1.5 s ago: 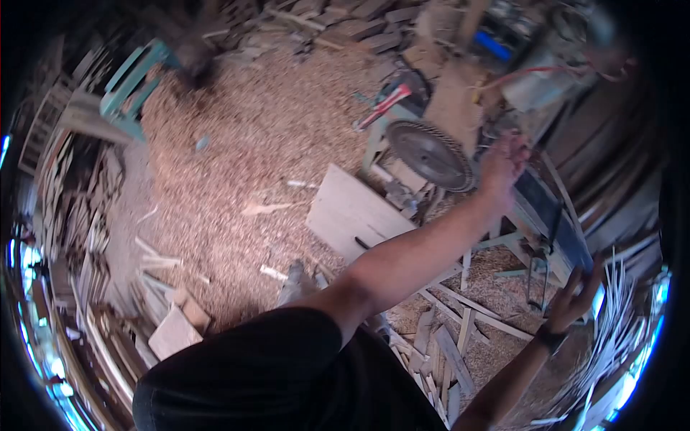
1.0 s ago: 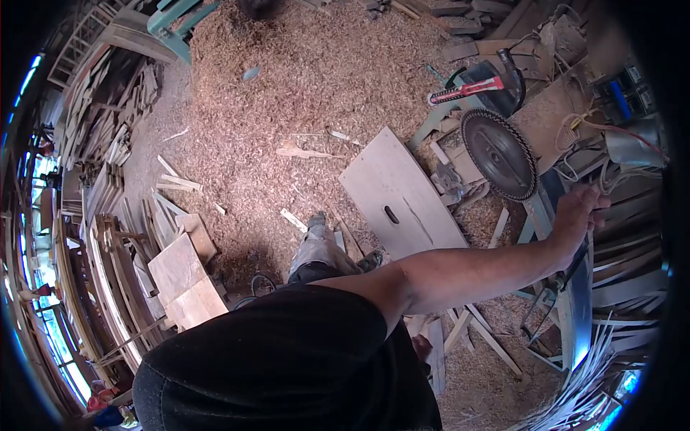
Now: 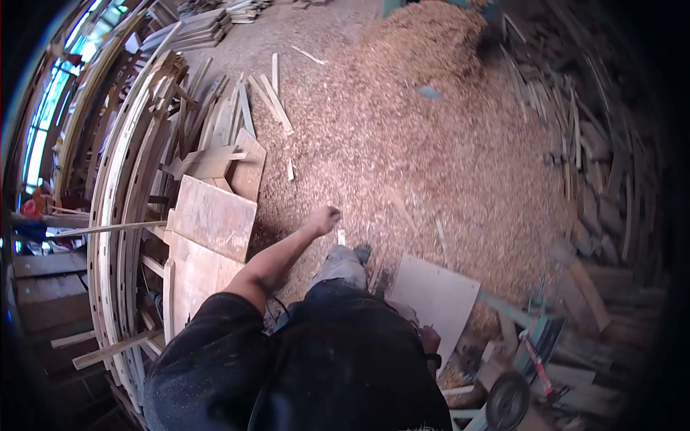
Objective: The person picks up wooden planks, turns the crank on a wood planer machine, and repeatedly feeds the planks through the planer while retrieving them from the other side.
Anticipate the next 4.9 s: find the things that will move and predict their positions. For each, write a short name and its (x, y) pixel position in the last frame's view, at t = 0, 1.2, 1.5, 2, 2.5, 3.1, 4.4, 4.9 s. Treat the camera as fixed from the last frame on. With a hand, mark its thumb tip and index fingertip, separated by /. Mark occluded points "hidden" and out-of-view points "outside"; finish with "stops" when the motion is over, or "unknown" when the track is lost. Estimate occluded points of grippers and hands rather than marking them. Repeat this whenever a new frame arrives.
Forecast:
left hand: (339, 212)/(338, 212) (289, 99)/(291, 103) (274, 66)/(275, 69) outside outside outside outside outside
right hand: (421, 325)/(423, 321) (398, 52)/(396, 53) (388, 64)/(387, 67) (360, 15)/(361, 18) outside outside outside outside

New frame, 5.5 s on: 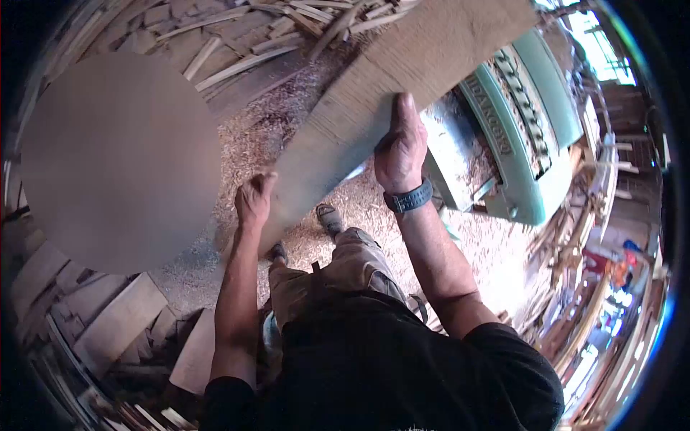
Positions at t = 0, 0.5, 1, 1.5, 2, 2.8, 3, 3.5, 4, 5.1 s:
long wooden plank: (372, 113) (352, 241) (380, 281) (395, 283) (391, 269) (375, 240) (372, 234) (372, 199) (361, 184) (373, 170)
left hand: (274, 170)/(264, 183) (252, 262)/(250, 263) (263, 283)/(252, 283) (264, 293)/(258, 291) (268, 274)/(259, 272) (294, 244)/(287, 243) (299, 234)/(291, 241) (293, 235)/(286, 240) (310, 215)/(301, 223) (350, 181)/(335, 189)
right hand: (411, 97)/(396, 83) (403, 185)/(396, 176) (403, 192)/(395, 190) (403, 184)/(397, 186) (398, 184)/(389, 185) (424, 189)/(415, 190) (438, 250)/(451, 248) (403, 220)/(402, 229) (413, 217)/(412, 215) (406, 230)/(400, 229)

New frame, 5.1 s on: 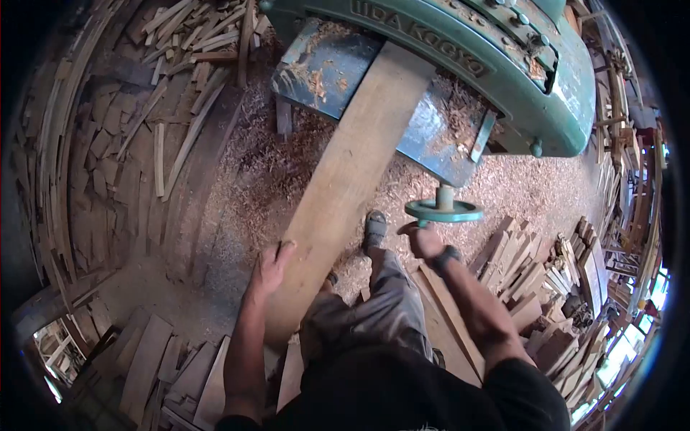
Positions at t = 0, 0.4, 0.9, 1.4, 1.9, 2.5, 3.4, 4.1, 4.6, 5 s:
long wooden plank: (343, 178) (341, 184) (342, 195) (351, 166) (350, 160) (348, 169) (417, 139) stops
green planer crank wheel: (443, 210) (442, 210) (445, 209) (443, 212) (444, 211) (458, 213) stops
left hand: (292, 239)/(289, 247) (286, 251)/(284, 256) (284, 248)/(286, 253) (293, 228)/(293, 235) (291, 201)/(291, 205) (315, 170)/(309, 179) (595, 158)/(589, 147) (602, 123)/(600, 119) (597, 117)/(596, 114) (592, 114)/(593, 110)
right hand: (409, 228)/(402, 230) (459, 219)/(488, 204) (473, 208)/(482, 205) (463, 215)/(477, 208) (458, 210)/(470, 204) (462, 260)/(479, 249) (502, 291)/(499, 287) (515, 293)/(512, 291) (556, 246)/(552, 245) (578, 198)/(574, 197)

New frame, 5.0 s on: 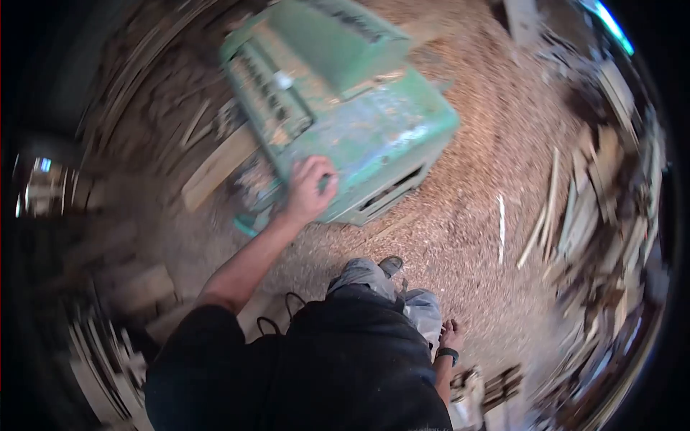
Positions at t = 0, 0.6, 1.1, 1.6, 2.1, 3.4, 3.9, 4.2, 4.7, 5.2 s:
long wooden plank: (221, 164) (221, 164) (221, 164) (221, 164) (221, 164) (428, 28) (424, 30) (426, 32) (430, 29) (434, 29)
left hand: (332, 177)/(331, 172) (374, 139)/(371, 144) (416, 87)/(408, 92) (413, 86)/(410, 90) (416, 86)/(412, 88) (412, 85)/(409, 86) stops
right hand: (448, 317)/(450, 315) (484, 266)/(483, 266) (505, 247)/(505, 247) (499, 210)/(498, 211) (492, 194)/(490, 195) (438, 33)/(437, 42) (427, 29)/(430, 33) (432, 30)/(434, 35) (442, 25)/(442, 30) (424, 30)/(424, 37)

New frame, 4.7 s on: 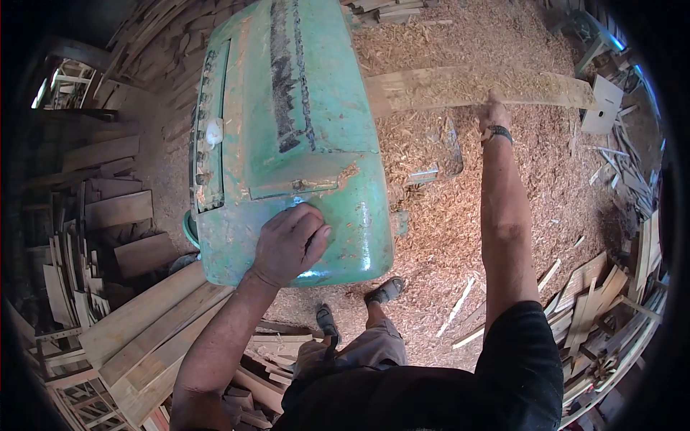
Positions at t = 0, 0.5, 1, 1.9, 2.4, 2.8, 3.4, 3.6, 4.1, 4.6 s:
long wooden plank: (472, 86) (478, 88) (478, 80) (482, 79) (485, 77) (492, 76) (525, 123) (546, 159) (501, 284) (431, 326)
right hand: (492, 87)/(488, 94) (462, 84)/(460, 92) (480, 79)/(476, 86) (487, 81)/(489, 80) (492, 75)/(490, 76) (509, 75)/(507, 78) (558, 130)/(556, 126) (581, 166)/(578, 160) (548, 264)/(538, 254) (486, 292)/(481, 278)

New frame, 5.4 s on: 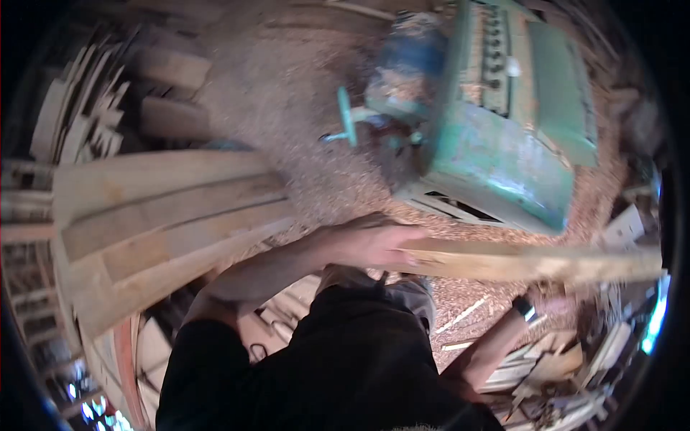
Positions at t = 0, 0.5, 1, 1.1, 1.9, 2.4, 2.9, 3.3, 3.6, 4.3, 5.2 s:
long wooden plank: (523, 262) (481, 110) (397, 45) (388, 38) (382, 30) (383, 28) (364, 44) (359, 37) (334, 26) (333, 14) outside
green planer crank wheel: (347, 116) (347, 116) (347, 116) (347, 116) (347, 116) (347, 116) (347, 116) (348, 118) (352, 129) (347, 110) (316, 22)
left hand: (413, 260)/(417, 241) (286, 220)/(284, 209) (254, 167)/(255, 169) (251, 150)/(249, 159) (257, 107)/(260, 124) (261, 60)/(257, 71) (267, 39)/(263, 49) (271, 25)/(266, 35) (274, 16)/(267, 24) (278, 9)/(271, 18) (273, 15)/(265, 30)
right hand: (577, 289)/(574, 265) (413, 147)/(421, 132) (327, 88)/(331, 80) (317, 74)/(322, 68) (327, 31)/(338, 36) (335, 20)/(339, 22) (338, 22)/(347, 26) (340, 129)/(358, 147) (344, 140)/(361, 154) (331, 124)/(348, 148) outside

